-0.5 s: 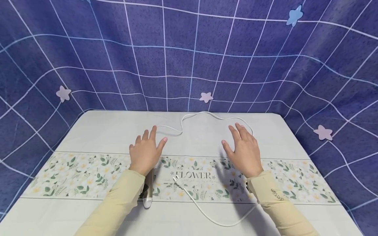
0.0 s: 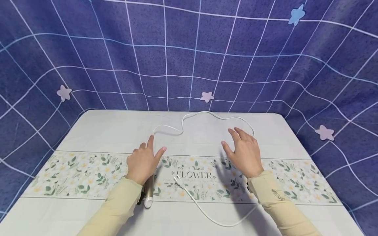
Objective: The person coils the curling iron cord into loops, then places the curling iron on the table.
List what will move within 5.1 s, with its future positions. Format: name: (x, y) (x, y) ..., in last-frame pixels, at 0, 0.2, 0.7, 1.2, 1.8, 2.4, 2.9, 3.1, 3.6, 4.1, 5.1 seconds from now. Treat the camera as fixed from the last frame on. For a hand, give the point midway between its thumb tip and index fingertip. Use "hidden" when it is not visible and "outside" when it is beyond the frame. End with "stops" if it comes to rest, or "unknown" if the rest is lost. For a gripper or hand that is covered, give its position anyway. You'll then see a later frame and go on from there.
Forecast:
white and gold curling iron with cord: (151, 167) (151, 167) (151, 167) (151, 167) (152, 160) (153, 159) (152, 157) (152, 157) (152, 156) (153, 156) (155, 154)
left hand: (154, 141) (151, 148) (149, 164) (146, 170) (147, 172) (146, 169) (146, 164) (145, 163) (142, 162) (143, 164) (146, 160)
right hand: (223, 135) (222, 137) (222, 138) (222, 139) (221, 142) (219, 144) unknown

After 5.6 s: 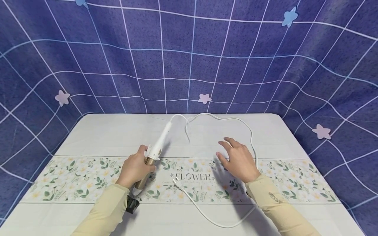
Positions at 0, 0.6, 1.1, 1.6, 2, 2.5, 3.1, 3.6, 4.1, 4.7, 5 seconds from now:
white and gold curling iron with cord: (154, 153) (157, 147) (161, 142) (165, 140) (167, 139) (167, 138) (167, 139) (172, 142) (177, 151) (179, 158) (180, 157)
left hand: (148, 159) (151, 152) (155, 146) (160, 145) (162, 144) (161, 142) (162, 143) (166, 147) (170, 153) (171, 159) (171, 159)
right hand: (214, 147) (211, 141) (211, 136) (205, 127) (198, 130) (198, 138) (197, 143) (198, 143) (204, 137) (205, 121) (208, 119)

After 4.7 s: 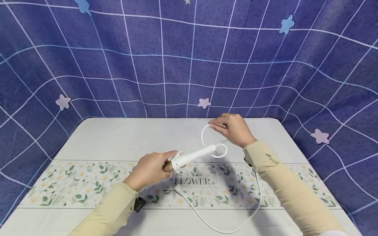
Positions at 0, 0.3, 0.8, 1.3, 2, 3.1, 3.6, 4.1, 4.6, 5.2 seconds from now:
white and gold curling iron with cord: (179, 161) (180, 161) (180, 158) (177, 153) (174, 146) (174, 142) (176, 142) (182, 149) (184, 155) (183, 160)
left hand: (171, 163) (171, 163) (171, 161) (170, 156) (167, 149) (167, 144) (169, 144) (175, 150) (177, 156) (175, 159)
right hand: (205, 125) (207, 123) (208, 126) (213, 132) (213, 141) (214, 148) (215, 149) (213, 147) (216, 139) (212, 133)

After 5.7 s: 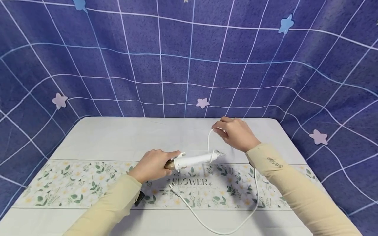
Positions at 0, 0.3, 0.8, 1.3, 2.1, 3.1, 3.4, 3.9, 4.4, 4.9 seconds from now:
white and gold curling iron with cord: (181, 162) (181, 161) (180, 157) (178, 152) (177, 143) (181, 144) (185, 148) (189, 156) (189, 165) (189, 168)
left hand: (172, 163) (172, 162) (171, 160) (168, 154) (169, 146) (175, 146) (178, 149) (182, 158) (182, 165) (181, 168)
right hand: (209, 129) (206, 130) (206, 138) (209, 145) (213, 150) (214, 153) (213, 152) (218, 150) (213, 143) (214, 138)

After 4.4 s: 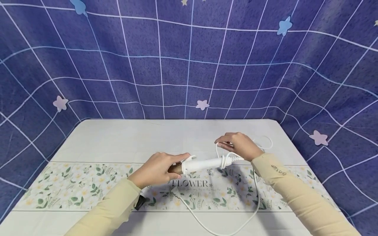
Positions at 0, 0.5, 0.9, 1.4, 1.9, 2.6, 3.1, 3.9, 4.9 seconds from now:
white and gold curling iron with cord: (189, 167) (188, 170) (190, 171) (190, 170) (189, 163) (185, 155) (180, 150) (176, 146) (179, 141)
left hand: (182, 167) (181, 169) (180, 170) (181, 169) (179, 163) (174, 157) (172, 152) (168, 148) (171, 144)
right hand: (212, 144) (214, 140) (214, 140) (212, 141) (212, 146) (209, 154) (206, 154) (205, 151) (213, 157)

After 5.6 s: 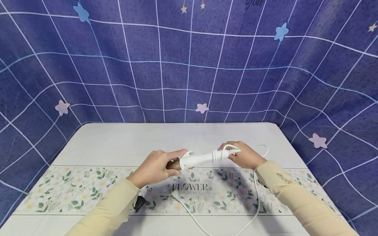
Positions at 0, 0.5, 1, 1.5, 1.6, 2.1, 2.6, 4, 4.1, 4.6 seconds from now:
white and gold curling iron with cord: (187, 161) (189, 172) (189, 169) (192, 167) (192, 167) (190, 158) (183, 149) (182, 147) (183, 147) (190, 156)
left hand: (179, 162) (180, 170) (179, 167) (181, 164) (182, 163) (179, 158) (171, 150) (174, 149) (175, 150) (182, 157)
right hand: (218, 154) (216, 150) (214, 147) (212, 146) (211, 147) (207, 154) (208, 152) (215, 159) (215, 159) (212, 157)

